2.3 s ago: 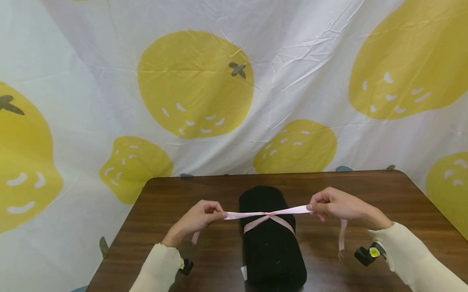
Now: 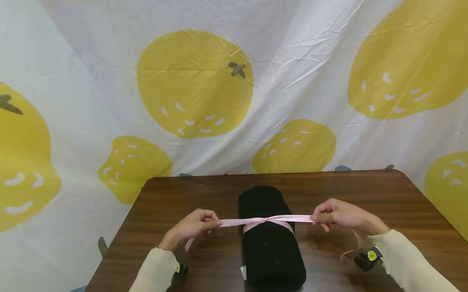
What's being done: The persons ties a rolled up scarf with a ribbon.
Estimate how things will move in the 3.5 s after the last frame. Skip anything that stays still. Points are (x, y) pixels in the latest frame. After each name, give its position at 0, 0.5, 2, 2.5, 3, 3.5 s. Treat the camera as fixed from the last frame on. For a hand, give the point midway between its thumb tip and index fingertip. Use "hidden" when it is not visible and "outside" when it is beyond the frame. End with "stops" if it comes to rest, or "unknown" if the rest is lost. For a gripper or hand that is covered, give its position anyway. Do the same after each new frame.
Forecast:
left hand: (223, 220) (219, 222) (201, 221) stops
right hand: (313, 217) (316, 216) (347, 216) (353, 223) stops

